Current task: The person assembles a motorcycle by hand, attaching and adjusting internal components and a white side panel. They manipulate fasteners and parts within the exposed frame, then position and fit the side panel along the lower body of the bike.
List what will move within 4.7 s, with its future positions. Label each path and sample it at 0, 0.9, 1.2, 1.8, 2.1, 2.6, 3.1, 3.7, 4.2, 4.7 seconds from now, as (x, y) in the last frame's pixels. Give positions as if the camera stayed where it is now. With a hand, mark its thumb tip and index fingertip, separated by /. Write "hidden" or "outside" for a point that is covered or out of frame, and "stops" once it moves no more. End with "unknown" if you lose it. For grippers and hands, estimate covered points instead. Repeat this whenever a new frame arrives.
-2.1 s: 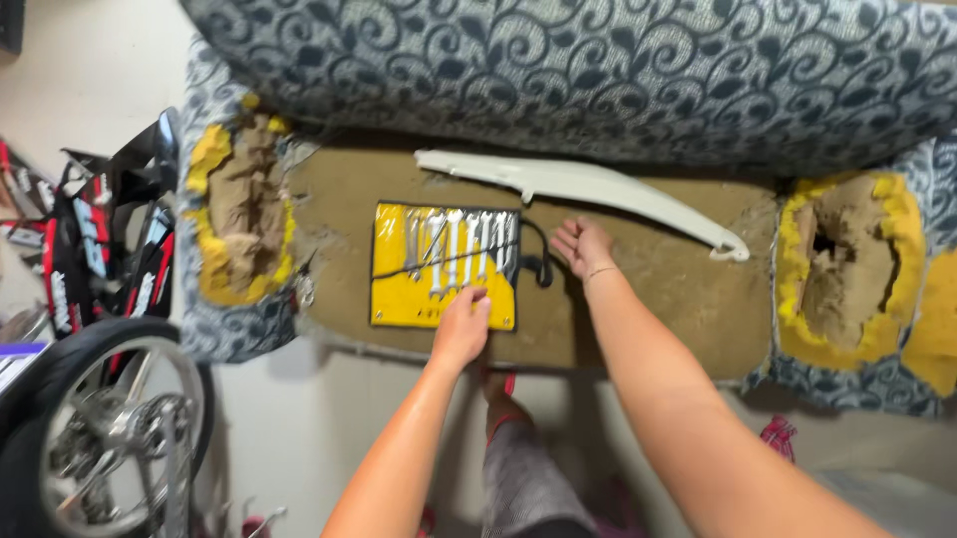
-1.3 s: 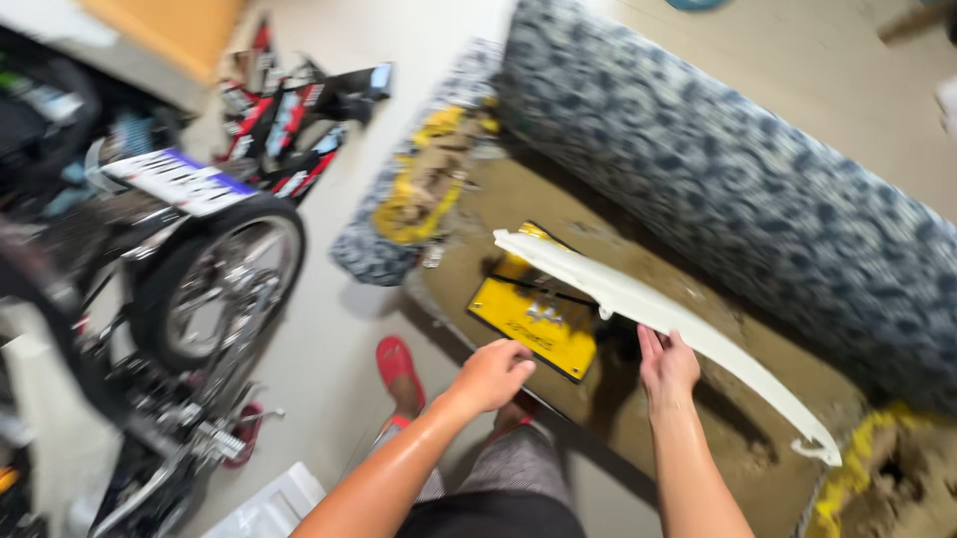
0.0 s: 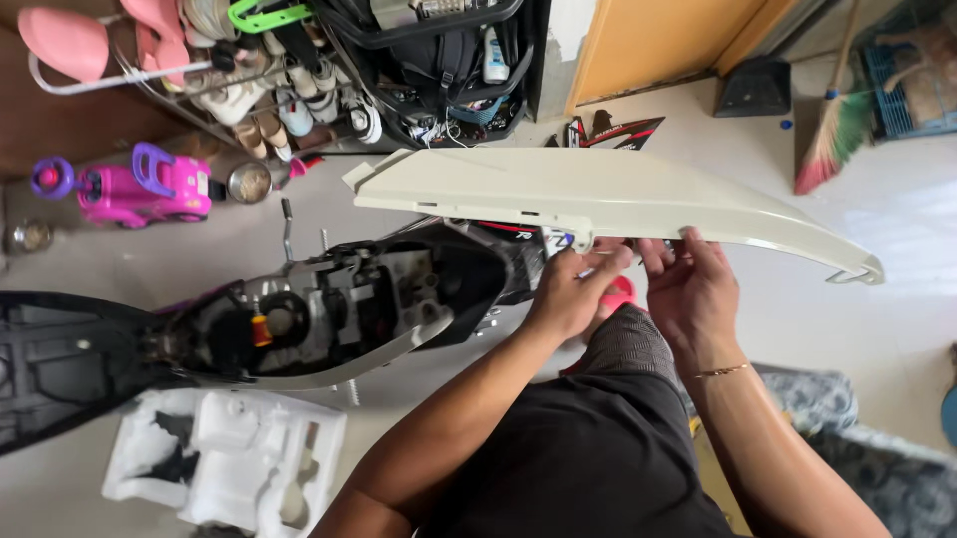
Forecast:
long white side panel: (621, 199) (726, 89) (824, 14) outside outside outside (544, 71) (458, 82) (445, 130) (465, 130)
left hand: (624, 260)/(621, 275) (637, 134)/(634, 125) (624, 103)/(626, 95) (612, 79)/(618, 70) (586, 73)/(588, 66) (500, 127)/(506, 119) (493, 92)/(485, 90) (444, 87)/(444, 95) (438, 135)/(440, 135) (506, 142)/(504, 142)
right hand: (692, 234)/(685, 229) outside/(921, 64) outside outside outside outside outside (598, 123)/(551, 73) (548, 139)/(520, 124) (556, 141)/(547, 141)

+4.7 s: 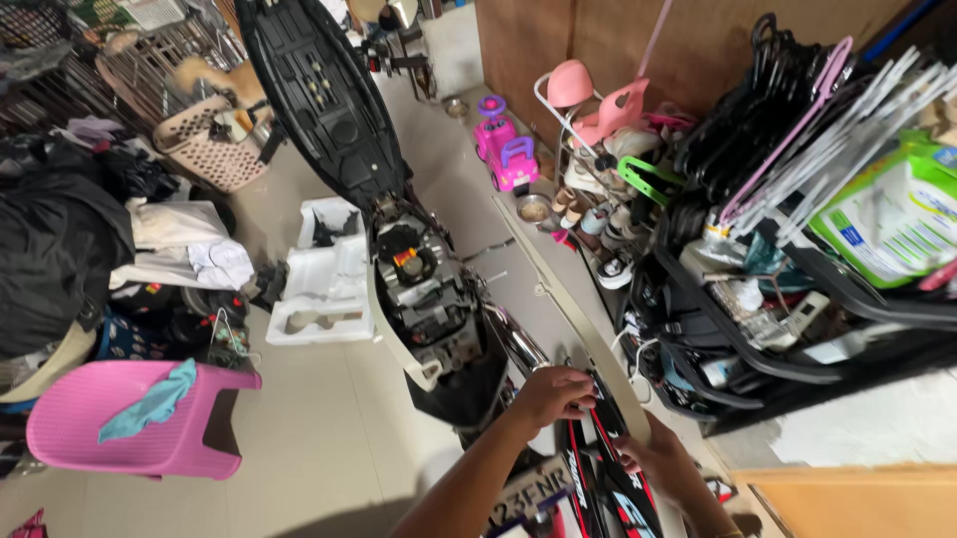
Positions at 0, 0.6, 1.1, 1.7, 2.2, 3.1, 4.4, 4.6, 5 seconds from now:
long white side panel: (594, 347) (692, 464) (641, 358) (512, 264) (475, 184) (516, 171) (499, 148) (504, 122) (493, 119)
left hand: (585, 384)/(590, 384) (621, 496)/(629, 500) (528, 421)/(534, 410) (451, 363)/(450, 350) (478, 202)/(473, 204) (516, 181)/(512, 185) (504, 180)/(499, 185) (504, 151)/(502, 156) (492, 150)/(490, 152)
right hand: (620, 439)/(620, 430) (702, 535)/(694, 526) (633, 368)/(630, 376) (504, 256)/(504, 270) (477, 190)/(478, 204) (519, 177)/(520, 196) (538, 154)/(537, 159) (524, 117)/(514, 107) (491, 111)/(481, 112)

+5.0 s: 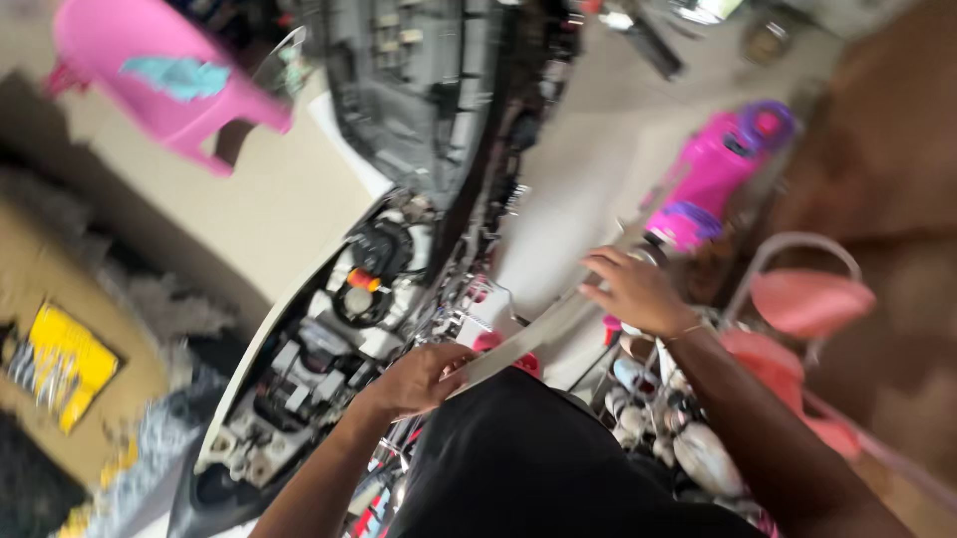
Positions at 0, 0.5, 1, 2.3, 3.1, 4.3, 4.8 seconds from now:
long white side panel: (556, 317) (499, 348) (495, 357) (415, 405) (471, 359) (469, 421) (476, 429)
left hand: (467, 380)/(479, 362) (404, 397)/(415, 379) (424, 435)/(429, 415) (345, 444)/(347, 454) (408, 416)/(412, 419) (446, 439)/(457, 438) (469, 426)/(479, 437)
right hand: (583, 292)/(586, 264) (542, 286)/(541, 284) (523, 302)/(523, 298) (459, 343)/(453, 340) (518, 264)/(519, 254) (525, 297)/(521, 294) (573, 280)/(574, 272)

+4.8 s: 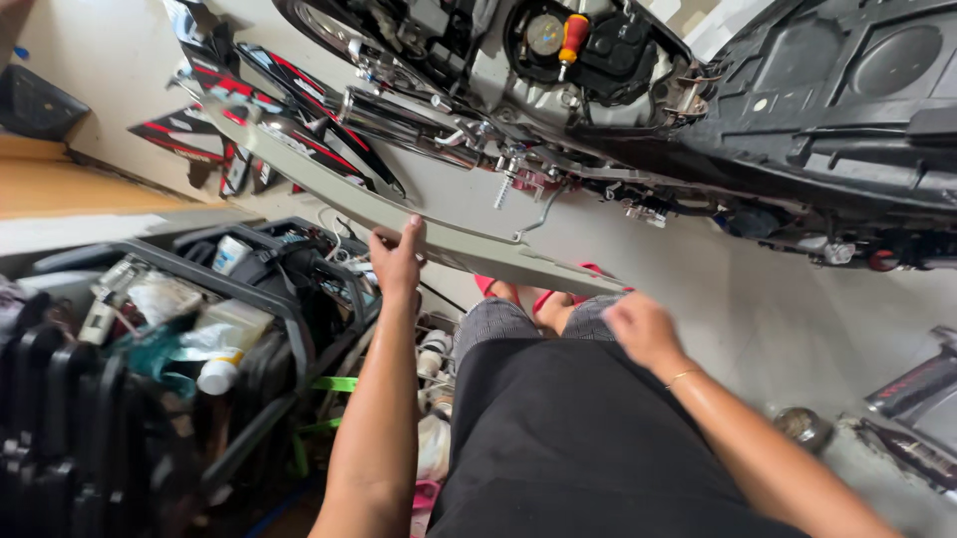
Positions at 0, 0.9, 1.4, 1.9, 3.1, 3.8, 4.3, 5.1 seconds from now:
long white side panel: (411, 227) (329, 244) (337, 206) (406, 161) (466, 176) (475, 190) (474, 193) (504, 179)
metal kick-start lever with black grip: (538, 220) (536, 220) (608, 193) stops
left hand: (415, 220)/(400, 231) (392, 260)/(356, 253) (406, 230)/(368, 210) (437, 173)/(419, 156) (456, 170)/(448, 165) (464, 182)/(455, 175) (467, 190)/(452, 175) (490, 173)/(471, 158)
right hand: (603, 314)/(609, 313) (510, 236)/(513, 241) (611, 198)/(614, 199) (611, 205)/(618, 190) (638, 163)/(638, 148) (652, 180)/(660, 165) (638, 174)/(649, 160) (610, 148)/(632, 138)

